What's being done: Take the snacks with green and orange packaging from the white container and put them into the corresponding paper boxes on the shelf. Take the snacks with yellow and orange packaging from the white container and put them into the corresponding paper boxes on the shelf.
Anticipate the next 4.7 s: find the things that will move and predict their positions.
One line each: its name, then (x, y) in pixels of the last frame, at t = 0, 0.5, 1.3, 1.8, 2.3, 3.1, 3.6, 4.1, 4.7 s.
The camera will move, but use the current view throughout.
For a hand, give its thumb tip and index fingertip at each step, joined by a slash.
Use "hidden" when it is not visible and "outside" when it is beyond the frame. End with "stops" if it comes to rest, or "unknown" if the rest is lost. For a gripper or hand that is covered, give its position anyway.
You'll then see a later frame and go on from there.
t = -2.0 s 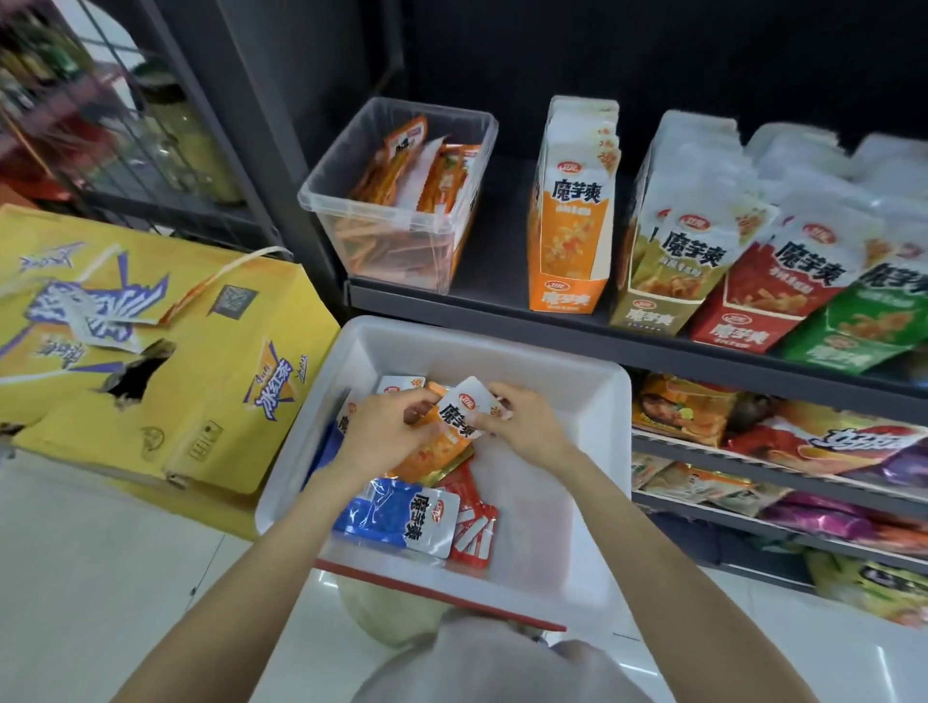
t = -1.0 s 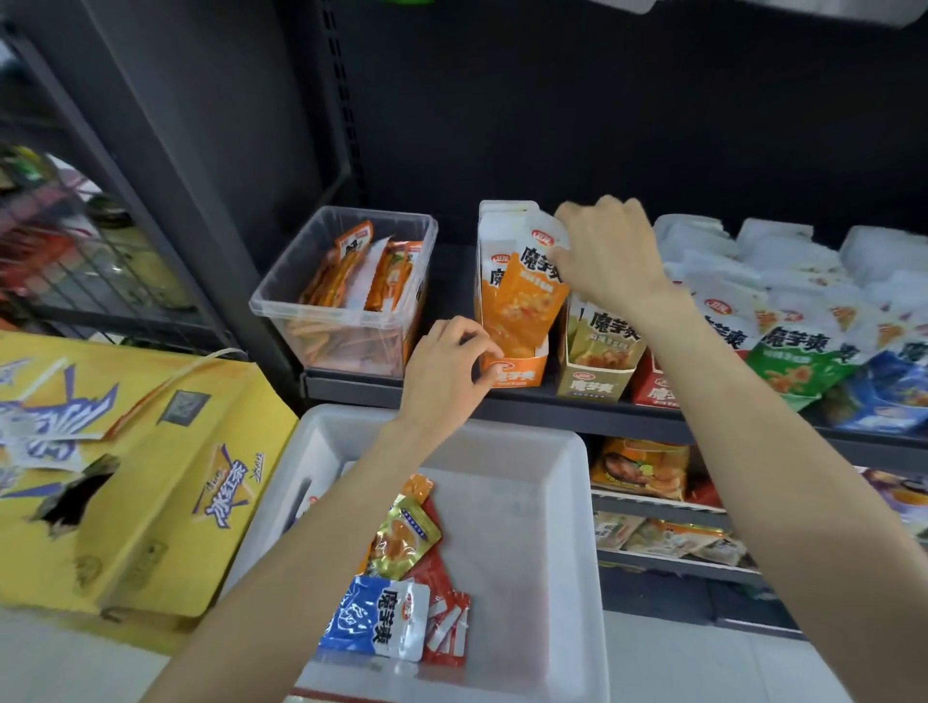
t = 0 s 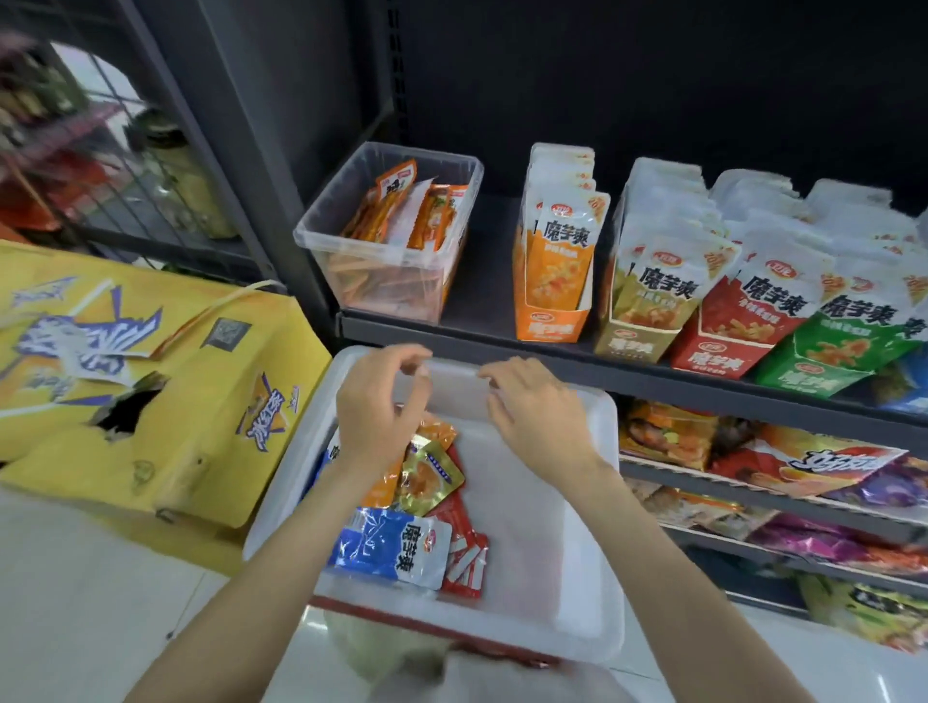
yellow-green snack packet: (428, 475) (420, 478) (516, 406) (719, 271) (667, 290) (651, 294) stops
orange snack packet: (384, 483) (384, 483) (384, 483) (384, 483) (384, 483) (383, 445) (401, 409) (512, 373) (592, 245)
left hand: (423, 362)/(423, 349) (405, 501)/(395, 456) (500, 416)/(502, 394) (616, 330)/(621, 282) (603, 340)/(611, 304) (405, 483)/(382, 454) (366, 423)/(372, 408) (474, 401)/(458, 365) (575, 194)/(572, 187)
right hand: (494, 394)/(485, 373) (416, 489)/(420, 441) (545, 420)/(576, 373) (761, 262)/(782, 257) (680, 285)/(740, 275) (422, 482)/(400, 443) (425, 467)/(423, 406) (548, 371)/(559, 366) (597, 215)/(622, 145)

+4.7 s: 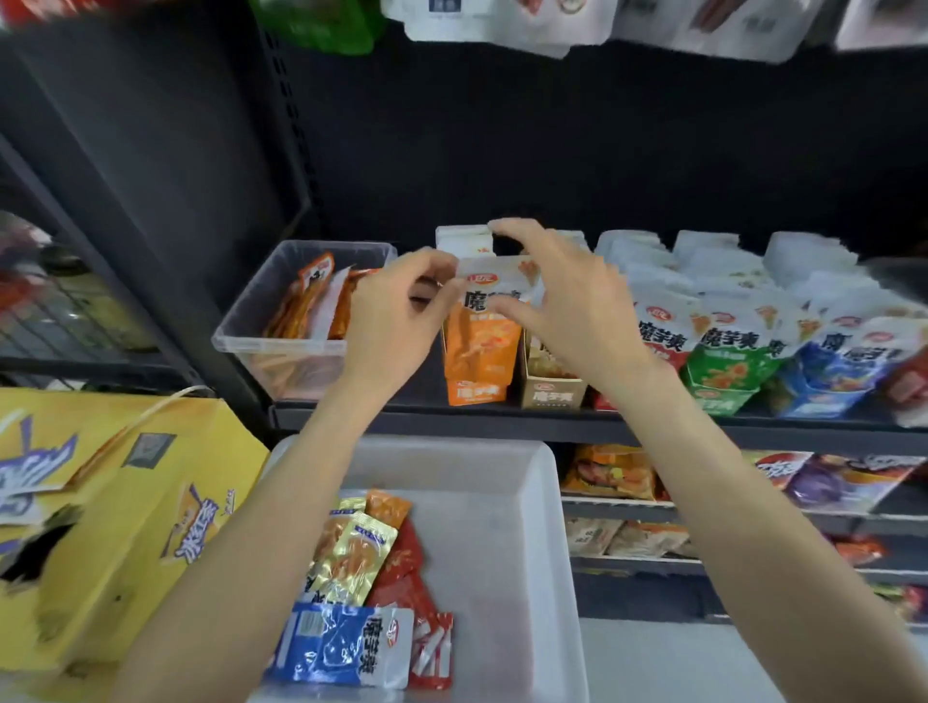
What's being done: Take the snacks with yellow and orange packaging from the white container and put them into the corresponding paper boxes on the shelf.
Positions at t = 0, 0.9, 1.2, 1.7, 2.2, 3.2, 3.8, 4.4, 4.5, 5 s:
yellow-green snack packet: (357, 560) (357, 560) (357, 560) (368, 545) (385, 453) (562, 340) (583, 334) (566, 337) (569, 339) (563, 345)
left hand: (463, 277)/(459, 272) (450, 340)/(431, 301) (368, 414)/(376, 401) (379, 578)/(351, 517) (332, 467)/(302, 451) (536, 356)/(536, 320) (529, 364)/(540, 342) (530, 376)/(534, 348) (532, 382)/(535, 351) (384, 476)/(386, 449)
right hand: (485, 293)/(495, 233) (496, 266)/(493, 241) (444, 419)/(436, 402) (377, 556)/(372, 512) (441, 465)/(436, 455) (580, 340)/(579, 322) (589, 337)/(610, 334) (571, 352)/(591, 354) (570, 352)/(588, 358) (463, 491)/(462, 467)

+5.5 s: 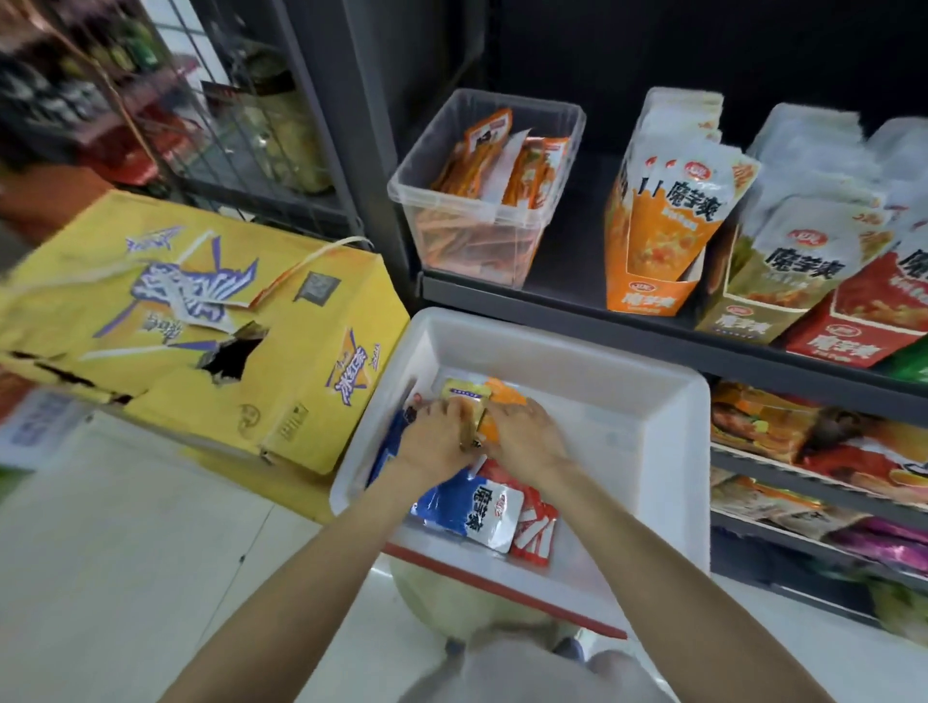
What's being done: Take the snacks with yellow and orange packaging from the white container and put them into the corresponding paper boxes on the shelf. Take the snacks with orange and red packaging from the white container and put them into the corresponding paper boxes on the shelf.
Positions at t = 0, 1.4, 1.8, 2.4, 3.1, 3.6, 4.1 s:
yellow-green snack packet: (464, 413) outside (837, 245) (796, 263) stops
orange snack packet: (500, 401) (500, 401) (500, 401) (500, 401) (560, 419) (672, 207) (666, 199)
left hand: (478, 452)/(459, 407) (750, 308)/(765, 275) (719, 317)/(735, 294) (578, 366)/(581, 340) (536, 406)/(524, 360) (647, 184)/(646, 167) (646, 223)/(628, 160)
right hand: (483, 429)/(483, 396) outside (842, 266)/(864, 264) (674, 392)/(687, 370) (558, 452)/(576, 398) (695, 252)/(721, 202) (662, 283)/(696, 230)

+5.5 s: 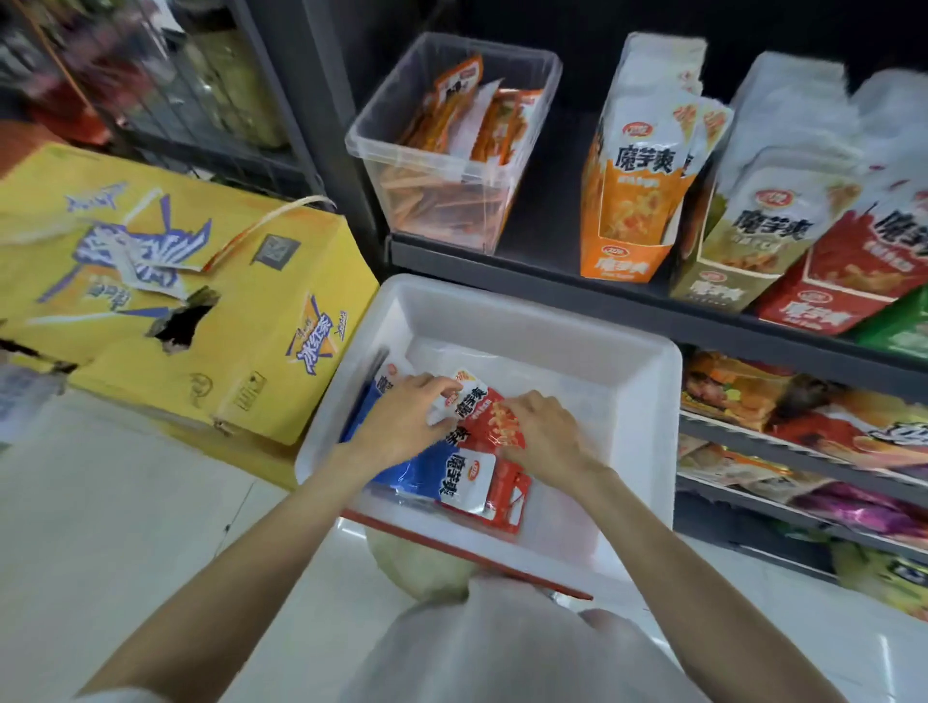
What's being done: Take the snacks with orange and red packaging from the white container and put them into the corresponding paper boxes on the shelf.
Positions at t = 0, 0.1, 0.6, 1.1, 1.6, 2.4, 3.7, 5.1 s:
red snack packet: (486, 413) (480, 412) (521, 390) (651, 366) outside (894, 241) (894, 241) hidden
red snack packet: (494, 437) (494, 437) (494, 437) (494, 437) hidden hidden (606, 405) (917, 235)
left hand: (455, 420)/(459, 385) (461, 438)/(461, 389) (480, 387)/(469, 371) (638, 374)/(627, 326) (790, 339)/(823, 288) (755, 355)/(779, 315) (576, 412)/(586, 362) (779, 327)/(803, 283)
right hand: (495, 445)/(501, 396) (493, 455)/(497, 394) (561, 395)/(556, 381) (664, 373)/(696, 338) outside outside (606, 375)/(613, 370) outside

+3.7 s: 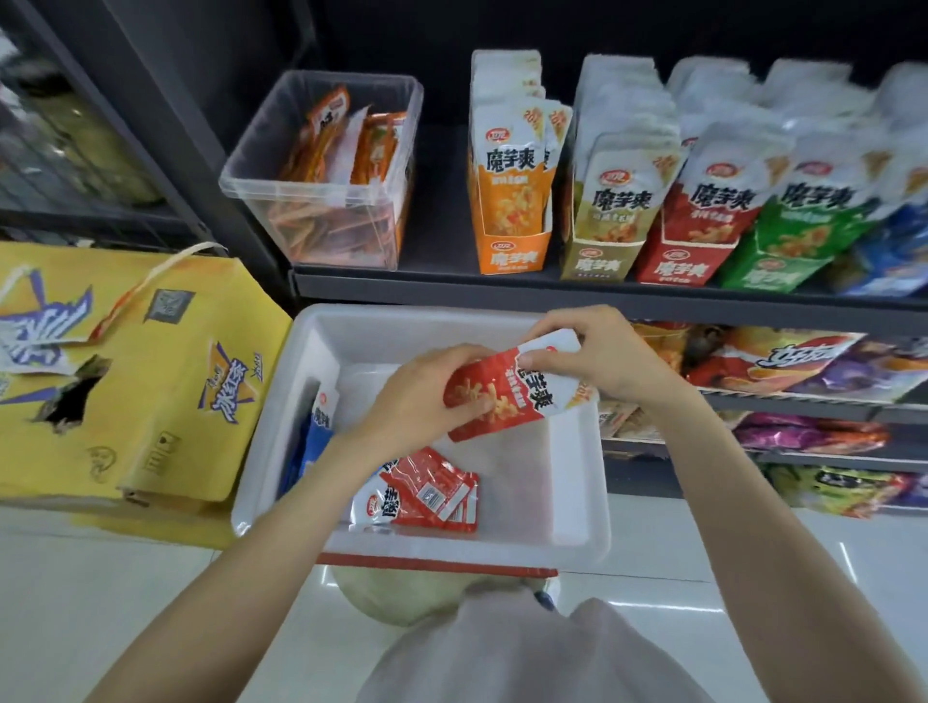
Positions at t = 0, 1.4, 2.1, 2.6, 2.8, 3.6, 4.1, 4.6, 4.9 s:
red snack packet: (516, 386) (731, 190) (734, 190) (734, 190) (734, 190) (734, 190) (734, 190) hidden hidden
red snack packet: (420, 480) (420, 480) (420, 480) (411, 473) (433, 448) (558, 338) (860, 191) (713, 191) (718, 190)
blue snack packet: (384, 481) (384, 481) (390, 448) (393, 429) (395, 428) (379, 410) stops
left hand: (498, 399)/(499, 352) (656, 286)/(666, 244) (456, 371)/(459, 358) (400, 459)/(392, 406) (400, 447)/(393, 402) (539, 375)/(528, 323) (666, 283)/(682, 238) (656, 298)/(671, 248) (665, 298)/(677, 257)
right hand: (515, 358)/(520, 353) (755, 181)/(789, 146) (558, 353)/(556, 338) (413, 499)/(422, 432) (455, 456)/(450, 424) (561, 322)/(581, 302) (893, 203)/outside (719, 193)/(758, 155) (732, 214)/(771, 204)

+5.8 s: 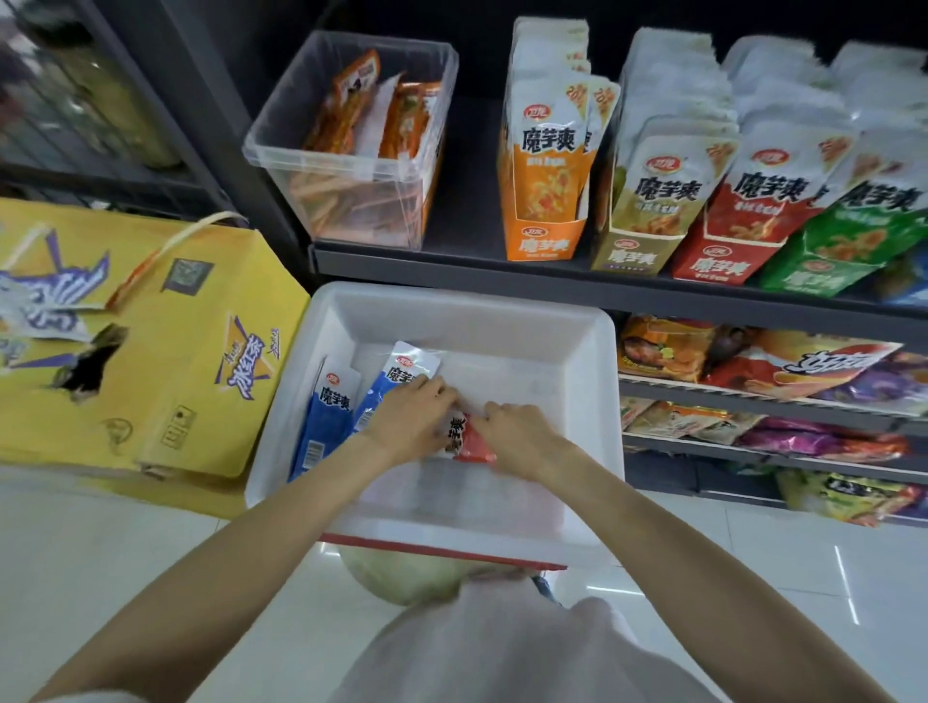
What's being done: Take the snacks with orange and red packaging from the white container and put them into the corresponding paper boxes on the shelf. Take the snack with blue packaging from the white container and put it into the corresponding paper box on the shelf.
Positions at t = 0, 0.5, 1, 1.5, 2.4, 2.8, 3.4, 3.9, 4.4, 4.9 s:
red snack packet: (471, 438) (540, 334) (814, 267) (807, 171) (786, 195) stops
blue snack packet: (392, 384) (392, 384) (392, 384) (392, 384) (392, 384) (400, 397) (441, 354) (668, 358) outside outside
left hand: (449, 425)/(456, 394) (525, 342)/(519, 317) (731, 293)/(725, 253) (713, 272)/(726, 216) (434, 345)/(431, 327) (417, 405)/(392, 360) (422, 343)/(430, 320) (656, 346)/(651, 319) outside (920, 311)/outside
right hand: (491, 444)/(479, 412) (547, 350)/(558, 318) (841, 281)/(849, 284) (839, 175)/(845, 184) (530, 349)/(527, 327) (439, 386)/(414, 357) (505, 342)/(525, 311) (700, 332)/(725, 338) outside outside

